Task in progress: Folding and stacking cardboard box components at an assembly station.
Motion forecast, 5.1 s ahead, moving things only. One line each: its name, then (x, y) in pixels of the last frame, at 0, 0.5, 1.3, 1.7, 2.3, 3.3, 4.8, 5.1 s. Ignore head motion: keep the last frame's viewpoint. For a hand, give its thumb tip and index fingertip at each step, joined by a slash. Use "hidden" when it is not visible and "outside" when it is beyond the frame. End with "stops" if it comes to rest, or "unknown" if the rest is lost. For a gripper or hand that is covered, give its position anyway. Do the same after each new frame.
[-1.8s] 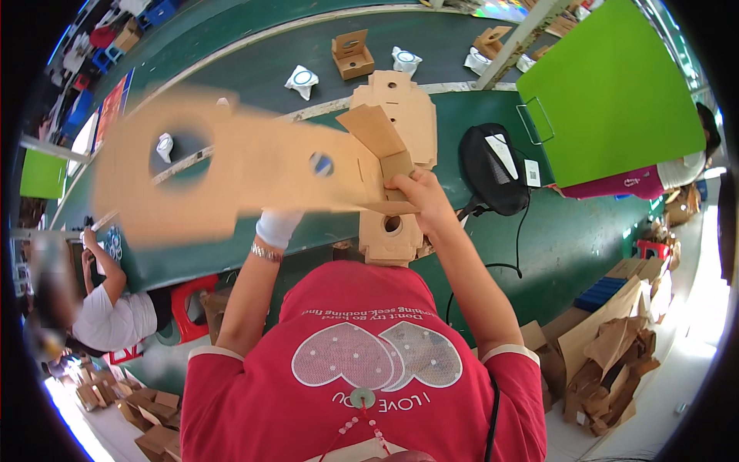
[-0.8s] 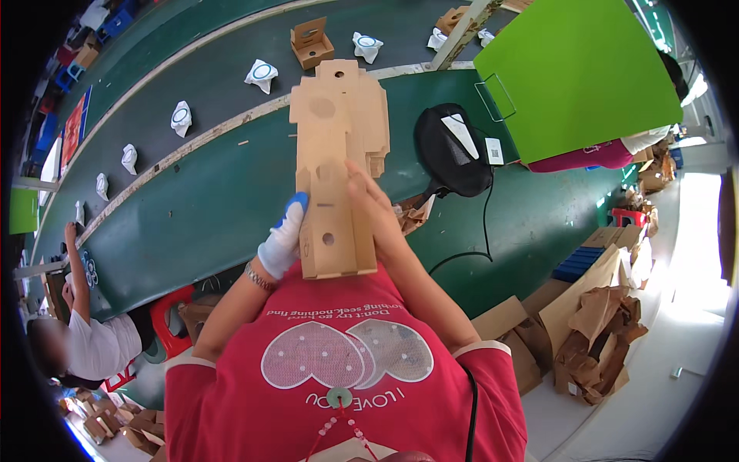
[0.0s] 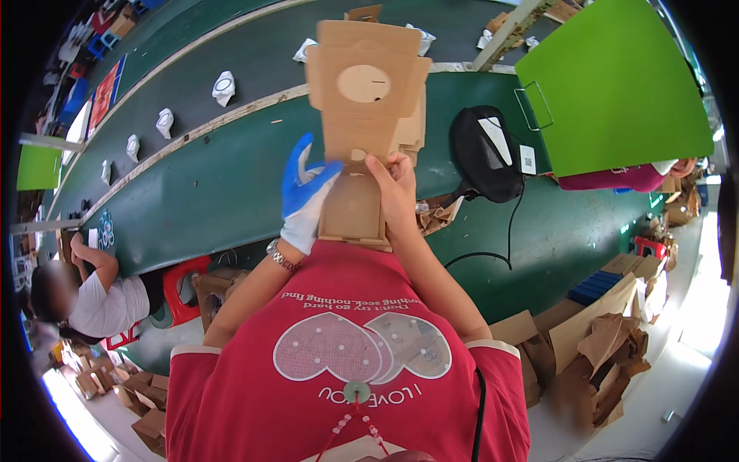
brown die-cut cardboard box: (358, 144) (333, 256) (356, 167) (362, 158) (348, 209) (349, 206) (315, 50) (346, 33)
left hand: (334, 170)/(315, 141) (337, 215)/(347, 201) (364, 207)/(341, 143) (387, 187)/(363, 134) (343, 215)/(346, 190) (354, 191)/(360, 167) (294, 83)/(293, 81) (297, 58)/(293, 64)
right hand: (366, 164)/(379, 164) (358, 199)/(356, 203) (388, 162)/(402, 154) (390, 161)/(400, 156) (375, 185)/(379, 178) (381, 181)/(381, 177) (395, 154)/(404, 149) (393, 200)/(411, 190)

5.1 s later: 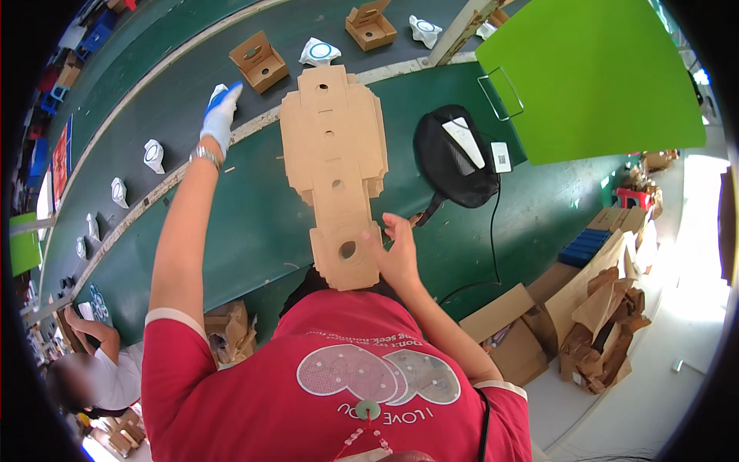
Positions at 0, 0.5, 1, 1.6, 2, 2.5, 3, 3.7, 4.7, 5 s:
brown die-cut cardboard box: (335, 167) (341, 180) (341, 190) (324, 215) (311, 329) (354, 295) (378, 347) (392, 327) (286, 263) (272, 266)
left hand: (238, 91)/(237, 95) (352, 256)/(317, 239) (341, 243)/(322, 235) (319, 229)/(336, 229) (202, 258)/(214, 228) (304, 277)/(285, 249) (315, 284)/(283, 245) (325, 261)/(319, 245) (280, 245)/(293, 216) (339, 254)/(327, 231)
right hand: (368, 234)/(385, 218) (362, 263)/(386, 224) (377, 245)/(375, 226) (355, 206)/(368, 233) (344, 292)/(340, 306) (365, 189)/(347, 175) (353, 255)/(333, 221) (383, 230)/(364, 231) (377, 179)/(390, 181) (347, 241)/(345, 221)

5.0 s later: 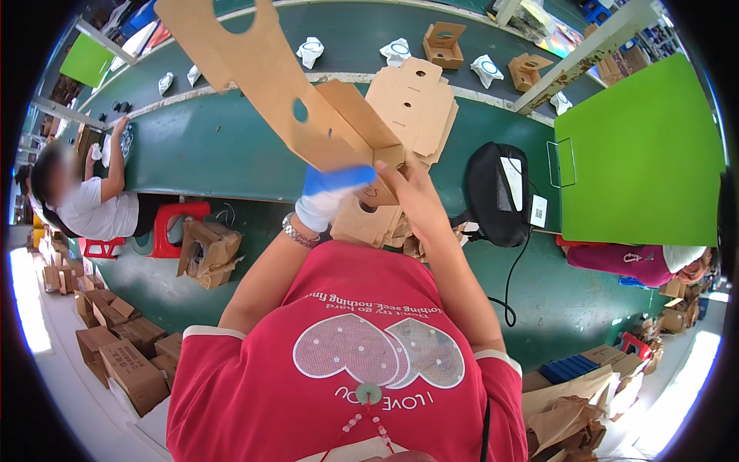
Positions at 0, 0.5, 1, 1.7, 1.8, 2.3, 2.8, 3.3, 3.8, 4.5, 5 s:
brown die-cut cardboard box: (318, 121) (351, 153) (384, 195) (388, 189) (387, 191) (360, 258) (365, 167) (371, 157) (375, 177) (360, 176) (340, 160)
left hand: (366, 174)/(367, 156) (340, 165)/(369, 152) (370, 224)/(365, 175) (368, 201)/(348, 162) (365, 215)/(360, 180) (368, 214)/(371, 202) (357, 216)/(341, 160) (390, 186)/(368, 139) (376, 205)/(367, 151) (371, 183)/(373, 165) (373, 182)/(373, 162)
right hand: (377, 173)/(383, 168) (401, 209)/(422, 164) (409, 213)/(392, 204) (393, 197)/(399, 187) (394, 206)/(393, 192) (380, 218)/(380, 204) (396, 166)/(408, 158) (396, 166)/(407, 159) (392, 170)/(400, 161) (395, 194)/(395, 170) (386, 179)/(391, 164)

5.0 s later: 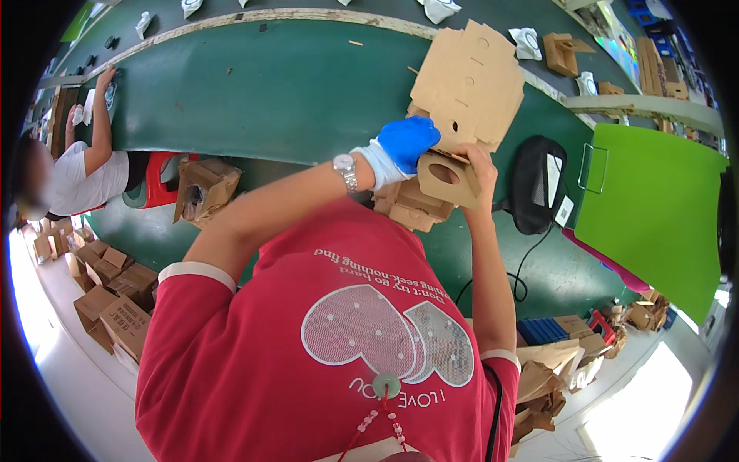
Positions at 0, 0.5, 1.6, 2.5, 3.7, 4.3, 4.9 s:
brown die-cut cardboard box: (439, 185) outside (490, 5) stops
brown die-cut cardboard box: hidden (463, 114) (470, 112) (403, 194) (387, 235) (382, 266) (363, 80)
left hand: (427, 163)/(431, 143) outside (439, 176)/(425, 163) (408, 159)/(410, 118) (396, 139)/(397, 142) (417, 163)/(421, 146) (395, 147)/(407, 104)
right hand: (445, 166)/(454, 152) (473, 146)/(488, 138) (437, 181)/(445, 180) (481, 140)/(476, 113) (455, 170)/(436, 169) (433, 175)/(442, 165) (428, 182)/(445, 141)

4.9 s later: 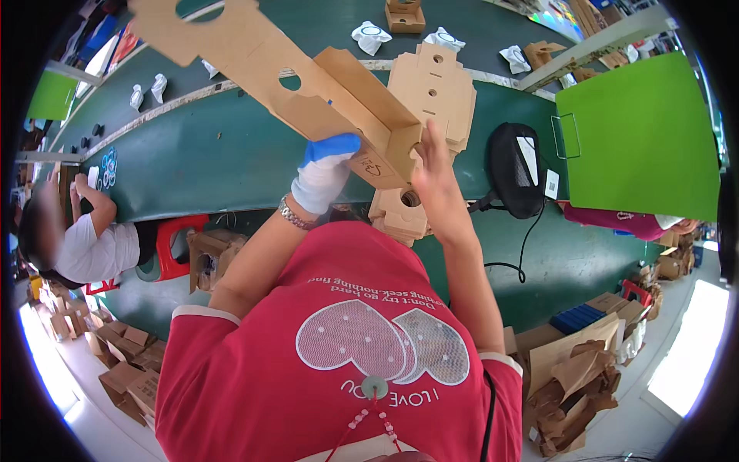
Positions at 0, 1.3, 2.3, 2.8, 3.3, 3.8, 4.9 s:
brown die-cut cardboard box: (323, 104) (406, 156) (398, 222) (405, 154) (408, 159) (421, 163) (411, 189)
left hand: (363, 152)/(365, 118) (368, 186)/(367, 159) (395, 199)/(387, 182) (395, 199)/(383, 136) (424, 185)/(413, 134) (427, 190)/(417, 131) (396, 170)/(401, 153)
right hand: (397, 172)/(407, 141) (410, 177)/(421, 168) (396, 199)/(395, 189) (427, 157)/(438, 152) (432, 159)/(439, 156) (429, 159)/(441, 155) (423, 175)/(424, 157)

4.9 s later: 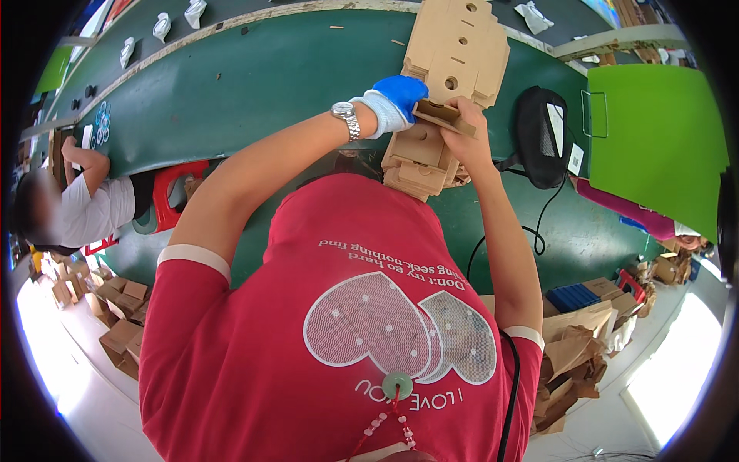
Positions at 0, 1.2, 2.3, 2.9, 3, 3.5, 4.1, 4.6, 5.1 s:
brown die-cut cardboard box: (430, 141) outside hidden outside stops
brown die-cut cardboard box: hidden (461, 76) (458, 75) (461, 125) (454, 128) (474, 178) (470, 190) (474, 204) (469, 205)
left hand: (413, 118)/(421, 101) (413, 6)/(412, 4) (446, 157)/(421, 134) (370, 45)/(390, 40) (396, 52)/(407, 40) (454, 167)/(436, 113) (449, 121)/(452, 106) (457, 134)/(457, 126) (475, 155)/(465, 116)
right hand: (443, 127)/(447, 107) (491, 90)/(497, 86) (458, 144)/(468, 143) (473, 161)/(451, 188) (494, 163)/(448, 195) (502, 137)/(518, 75) (492, 127)/(483, 119) (499, 146)/(476, 144) (511, 132)/(485, 104)

